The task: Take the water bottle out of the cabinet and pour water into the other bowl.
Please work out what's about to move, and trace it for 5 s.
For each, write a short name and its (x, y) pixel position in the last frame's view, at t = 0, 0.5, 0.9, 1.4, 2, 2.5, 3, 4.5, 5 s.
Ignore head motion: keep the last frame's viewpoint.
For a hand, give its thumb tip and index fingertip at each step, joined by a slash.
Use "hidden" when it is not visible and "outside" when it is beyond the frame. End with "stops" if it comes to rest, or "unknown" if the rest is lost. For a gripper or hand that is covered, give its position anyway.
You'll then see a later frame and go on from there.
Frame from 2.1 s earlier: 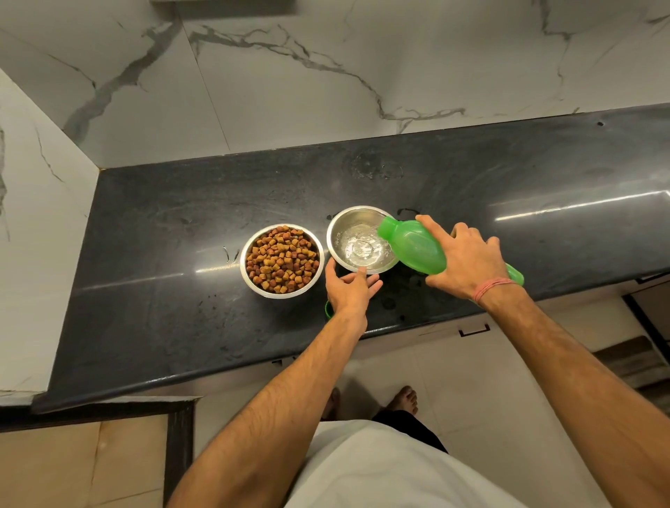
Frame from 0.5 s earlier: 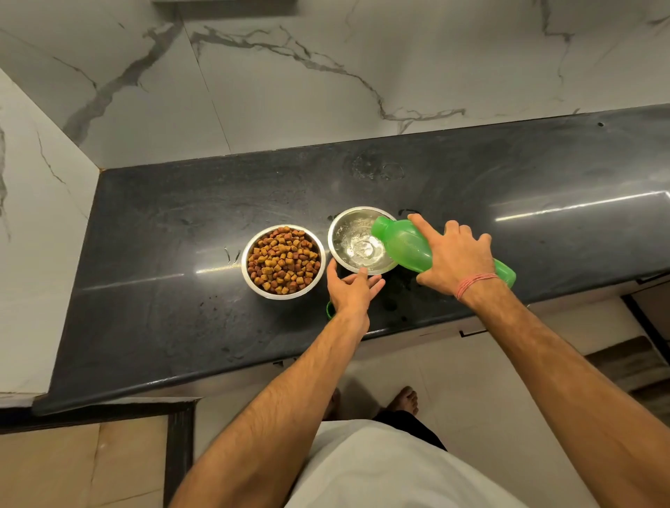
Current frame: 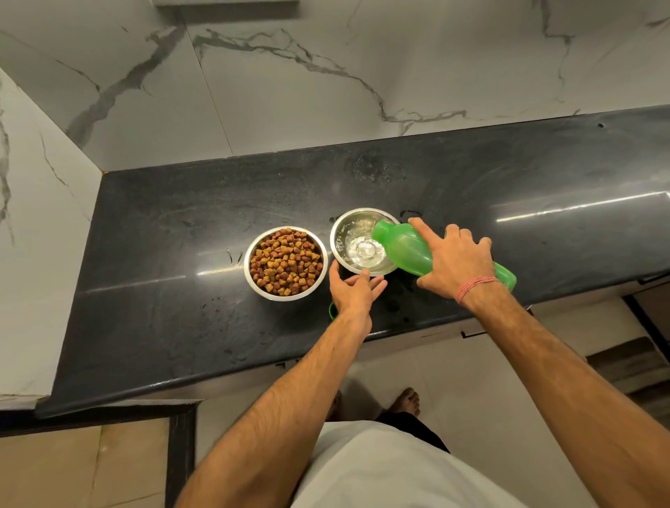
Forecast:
green plastic water bottle: (441, 256) (444, 256) (445, 259) (446, 256) (444, 258) (439, 260) (431, 261) (448, 267) (450, 252)
green bottle cap: (332, 311) (332, 311) (332, 311) (332, 311) (344, 311) (355, 311) (353, 299) (494, 218) (475, 214)
left hand: (367, 274)/(335, 261) (368, 274)/(336, 261) (367, 274)/(336, 261) (366, 274)/(335, 260) (368, 290)/(345, 275) (352, 325)/(347, 293) (373, 305)/(350, 296) (507, 253)/(508, 230) (450, 214)/(442, 207)
right hand: (417, 279)/(417, 215) (420, 278)/(418, 214) (418, 281)/(417, 217) (418, 280)/(414, 215) (418, 278)/(407, 216) (420, 283)/(417, 219) (411, 279)/(445, 225) (429, 273)/(472, 222) (430, 273)/(477, 220)

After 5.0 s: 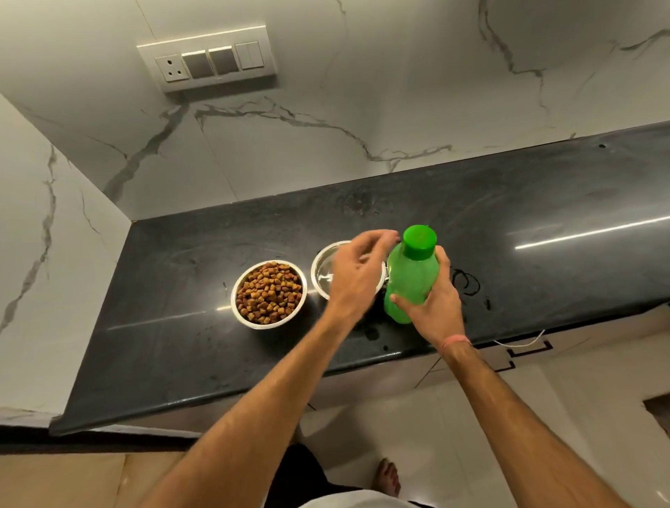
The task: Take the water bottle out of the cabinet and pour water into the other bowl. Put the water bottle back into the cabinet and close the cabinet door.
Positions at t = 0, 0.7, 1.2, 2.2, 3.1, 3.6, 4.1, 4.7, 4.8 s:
green plastic water bottle: (409, 278) (416, 280) (426, 268) (424, 263) outside outside outside outside outside
left hand: (393, 241)/(390, 235) (410, 260)/(397, 234) (457, 254)/(416, 228) (403, 252)/(392, 232) outside outside outside outside outside
right hand: (392, 299)/(430, 246) (395, 301)/(435, 244) (396, 288)/(419, 251) (402, 283)/(435, 226) outside outside outside outside outside

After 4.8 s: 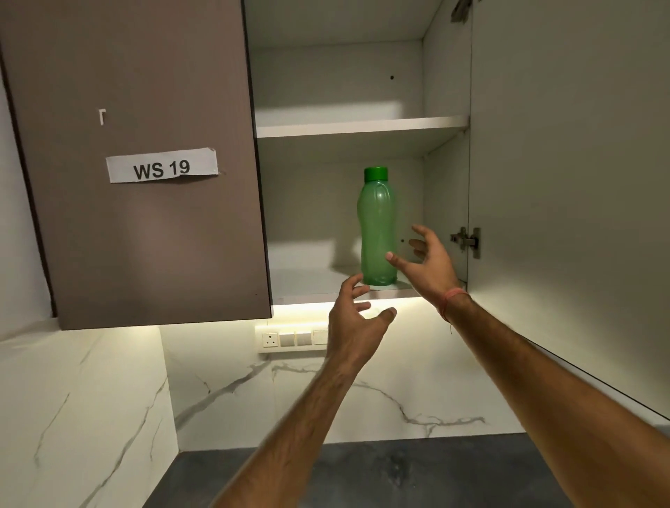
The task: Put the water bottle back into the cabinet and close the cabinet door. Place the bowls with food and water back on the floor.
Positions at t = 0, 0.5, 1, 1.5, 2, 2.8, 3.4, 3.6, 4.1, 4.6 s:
brown cabinet door with instruction sheet: (576, 173) (576, 173) (576, 173) (568, 103) (450, 106) (376, 130) (378, 146) (379, 147) (379, 162) (379, 283)
left hand: (392, 308)/(361, 274) (450, 357)/(397, 303) (636, 489)/(498, 358) outside/(575, 365) (482, 448)/(429, 336) (280, 345)/(280, 266) (283, 324)/(277, 260) (282, 322)/(276, 259) (299, 313)/(280, 259) outside/(270, 459)
right hand: (386, 255)/(414, 226) (420, 244)/(451, 201) (614, 210)/outside outside (438, 249)/(496, 76) (296, 294)/(314, 194) (306, 280)/(315, 218) (322, 281)/(319, 222) (326, 295)/(317, 251) (371, 497)/(361, 442)

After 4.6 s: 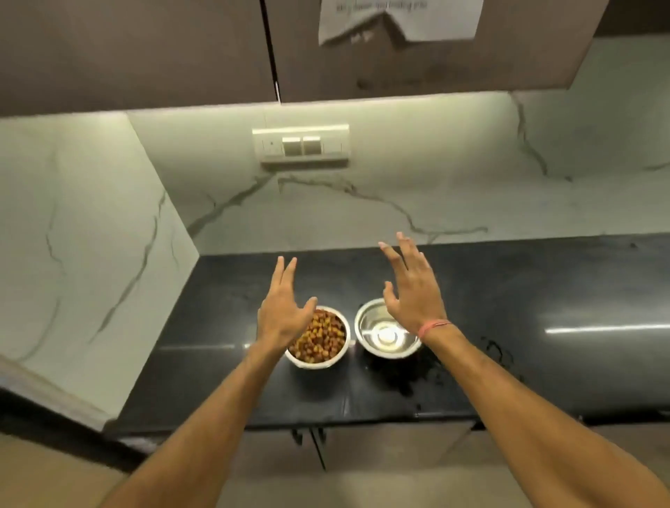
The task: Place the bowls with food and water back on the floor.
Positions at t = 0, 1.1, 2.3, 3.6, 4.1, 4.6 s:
steel bowl of pet kibble: (317, 337) (317, 335) outside outside outside outside
steel water bowl: (386, 329) (389, 326) (192, 420) outside outside outside
left hand: (316, 297)/(292, 257) (306, 358)/(297, 342) outside outside outside outside
right hand: (390, 284)/(385, 242) (400, 349)/(408, 328) (214, 443)/(208, 410) outside outside outside

